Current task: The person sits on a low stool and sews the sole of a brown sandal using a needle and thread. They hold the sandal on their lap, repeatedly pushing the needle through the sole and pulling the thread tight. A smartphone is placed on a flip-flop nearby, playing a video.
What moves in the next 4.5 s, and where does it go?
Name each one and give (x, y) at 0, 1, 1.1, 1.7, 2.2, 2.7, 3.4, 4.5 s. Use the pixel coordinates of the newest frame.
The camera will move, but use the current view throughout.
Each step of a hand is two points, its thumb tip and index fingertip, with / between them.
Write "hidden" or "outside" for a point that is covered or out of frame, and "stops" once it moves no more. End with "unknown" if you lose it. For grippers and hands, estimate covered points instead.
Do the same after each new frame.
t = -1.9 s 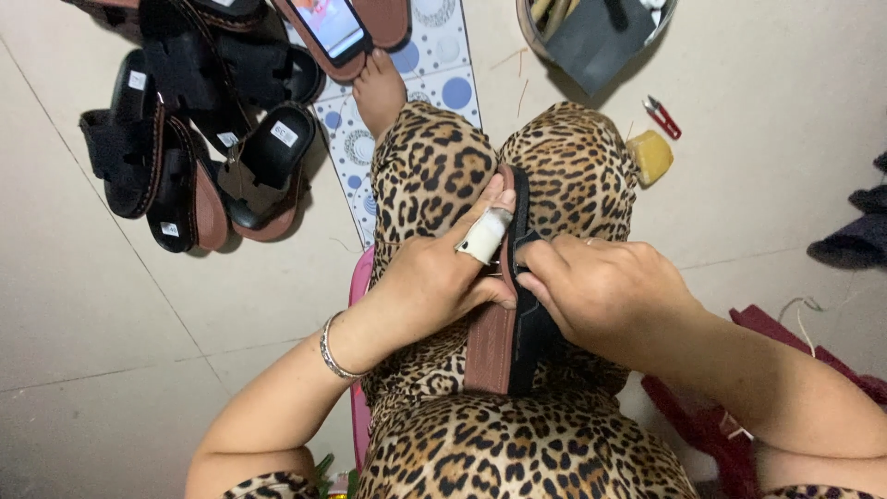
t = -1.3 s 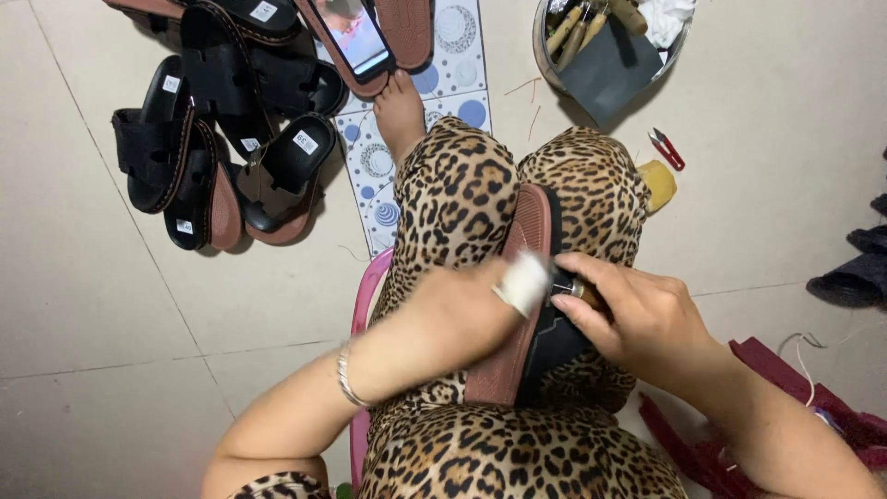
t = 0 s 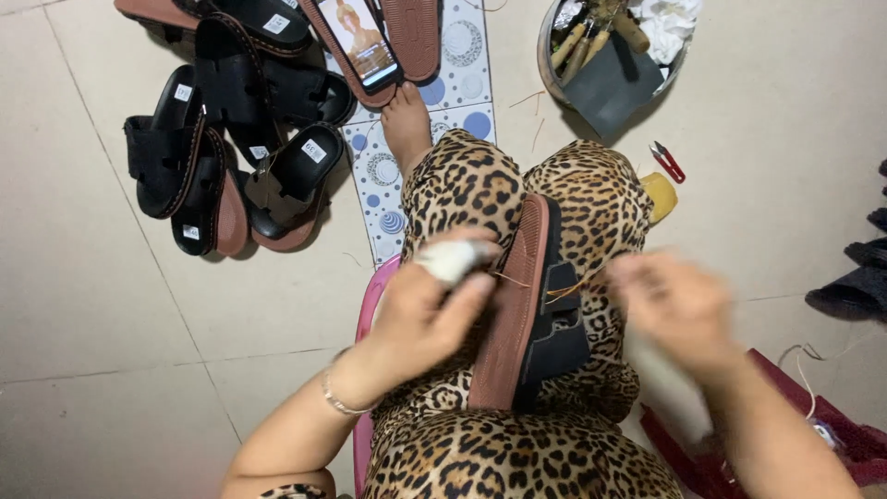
black sandal with brown sole: (524, 305) (524, 305) (524, 305) (524, 305) (524, 305) (524, 306) (540, 297) (539, 289)
wooden-handled sewing awl: hidden hidden hidden hidden hidden hidden (595, 280) (644, 284)
orange thread: (565, 290) (573, 292) (576, 290) (571, 284) (502, 279) (543, 292) (542, 272) (578, 288)
left hand: (480, 280)/(490, 250) (485, 319)/(437, 337) (502, 335)/(472, 347) outside (437, 209)/(432, 161) (530, 318)/(534, 213) (514, 319)/(535, 300) (582, 321)/(565, 348)
right hand: (642, 269)/(643, 271) outside outside (654, 287)/(631, 335) (621, 298)/(602, 261) (591, 310)/(557, 283) (579, 293)/(580, 252) (615, 298)/(611, 300)

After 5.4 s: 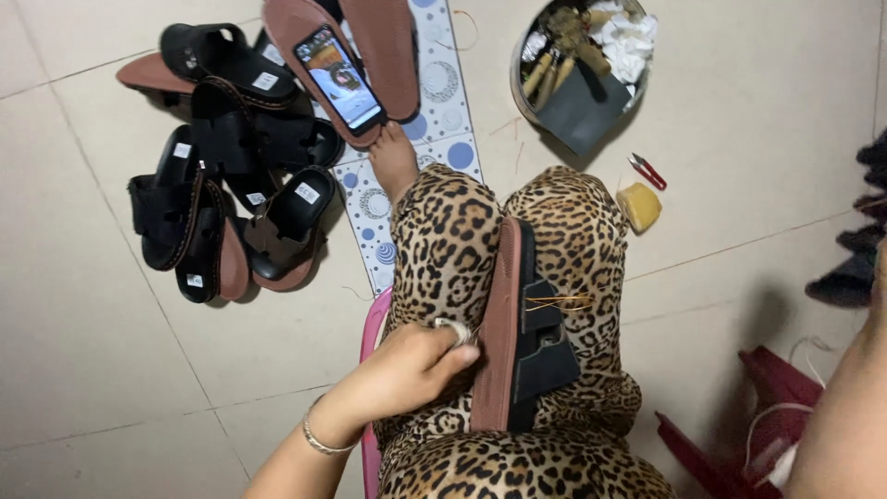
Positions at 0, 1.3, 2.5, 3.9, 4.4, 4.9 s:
black sandal with brown sole: (517, 327) (511, 316) (523, 367) stops
orange thread: (557, 301) (532, 288) hidden hidden hidden hidden
left hand: (478, 353)/(453, 370) (513, 328)/(512, 218) (469, 296)/(456, 225) (472, 261)/(481, 243) (453, 263)/(462, 242) (451, 273)/(462, 256)
right hand: (868, 190)/(873, 179) (582, 306)/(543, 277) (864, 359)/(872, 350) unknown

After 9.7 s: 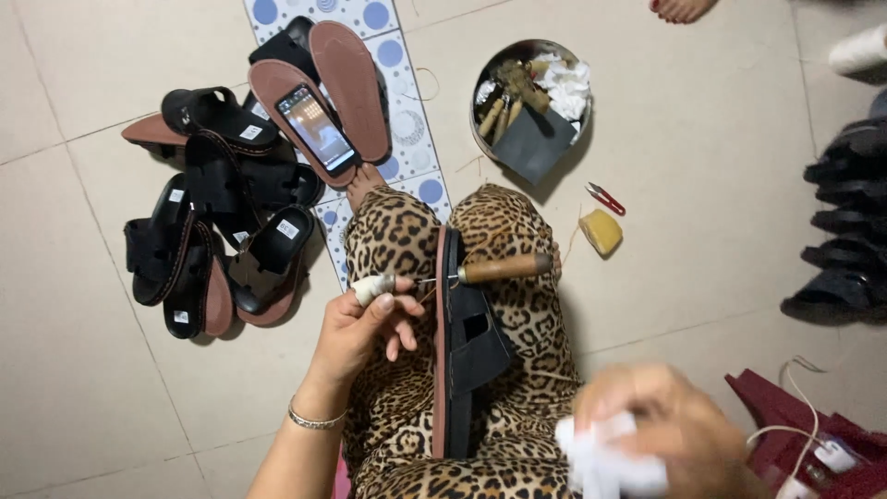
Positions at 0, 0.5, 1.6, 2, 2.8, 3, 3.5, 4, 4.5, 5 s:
black sandal with brown sole: (460, 344) (460, 344) (460, 344) (460, 344) (475, 334) (476, 298) (472, 310) (469, 274) (439, 286) (451, 286)
wooden-handled sewing awl: (499, 269) (499, 269) (499, 269) (499, 269) (486, 290) (491, 300) (498, 279) (532, 286) (573, 294) (566, 301)
orange thread: (455, 277) (455, 277) (455, 277) (455, 277) (459, 280) (460, 281) (463, 282) (483, 290) (503, 297) (508, 273)
white tissue paper: (607, 455) (592, 154) (574, 107) (571, 88) (565, 93) stops
left hand: (392, 301)/(410, 285) (394, 292)/(415, 283) (398, 295)/(422, 292) (403, 285)/(427, 285) (481, 382)/(448, 317) (487, 355)/(455, 310) (442, 363)/(440, 355) (467, 316)/(468, 306) (375, 259)/(364, 232) (469, 319)/(431, 264)
right hand: (610, 458)/(590, 445) (609, 158)/(603, 148) (583, 125)/(583, 118) (577, 140)/(571, 133) (489, 305)/(477, 278) (499, 306)/(488, 293) (495, 293)/(502, 279) (491, 293)/(483, 263) (543, 306)/(532, 314) (525, 302)/(518, 305)

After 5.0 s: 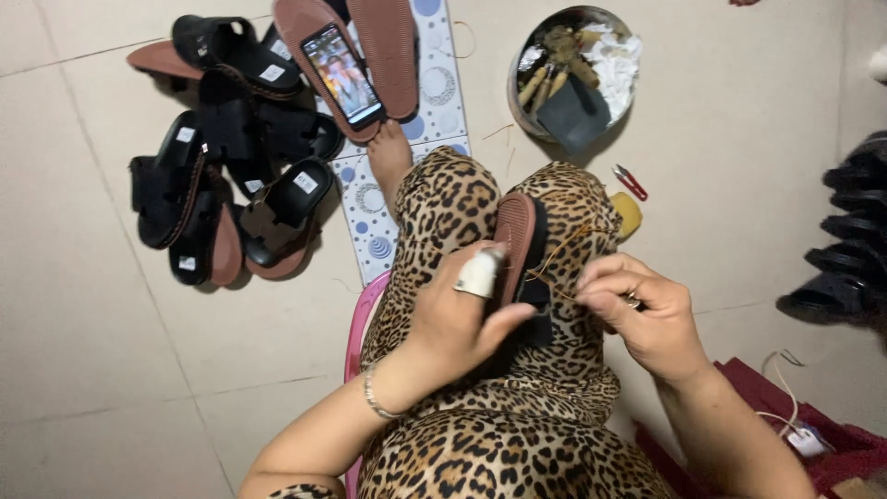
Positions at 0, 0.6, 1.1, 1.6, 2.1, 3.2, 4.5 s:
wooden-handled sewing awl: (632, 299) (685, 283) (720, 272) (618, 293) (675, 238) (554, 260) hidden
orange thread: (557, 261) (526, 270) (535, 272) (537, 265) (525, 277) (505, 234) (561, 263)
left hand: (533, 309)/(498, 249) (527, 313)/(485, 239) (487, 312)/(507, 319) (452, 69)/(465, 45) (302, 149)/(290, 162) (489, 303)/(505, 285) (480, 288)/(456, 305)
right hand: (589, 297)/(579, 298) (557, 244)/(538, 254) (745, 210)/(747, 198) (590, 296)/(561, 300) (674, 207)/(690, 175) (539, 276)/(551, 240) (847, 192)/(843, 177)

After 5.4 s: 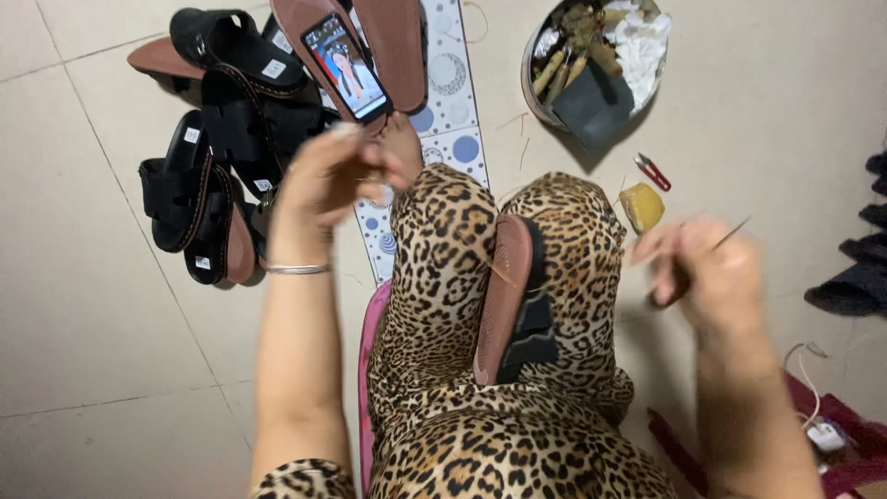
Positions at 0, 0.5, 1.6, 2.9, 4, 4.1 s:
wooden-handled sewing awl: (686, 270) (598, 308) (719, 320) hidden hidden hidden
orange thread: (504, 276) (536, 304) (607, 303) (571, 290) (495, 280) (502, 289)
left hand: (363, 136)/(371, 159) (515, 318)/(526, 226) (504, 290)/(509, 259) (489, 331)/(465, 350) (431, 229)/(426, 190) (475, 260)/(466, 210)
right hand: (672, 252)/(668, 257) (597, 310)/(555, 297) (682, 331)/(651, 282) outside (629, 302)/(603, 288) (607, 315)/(574, 296)

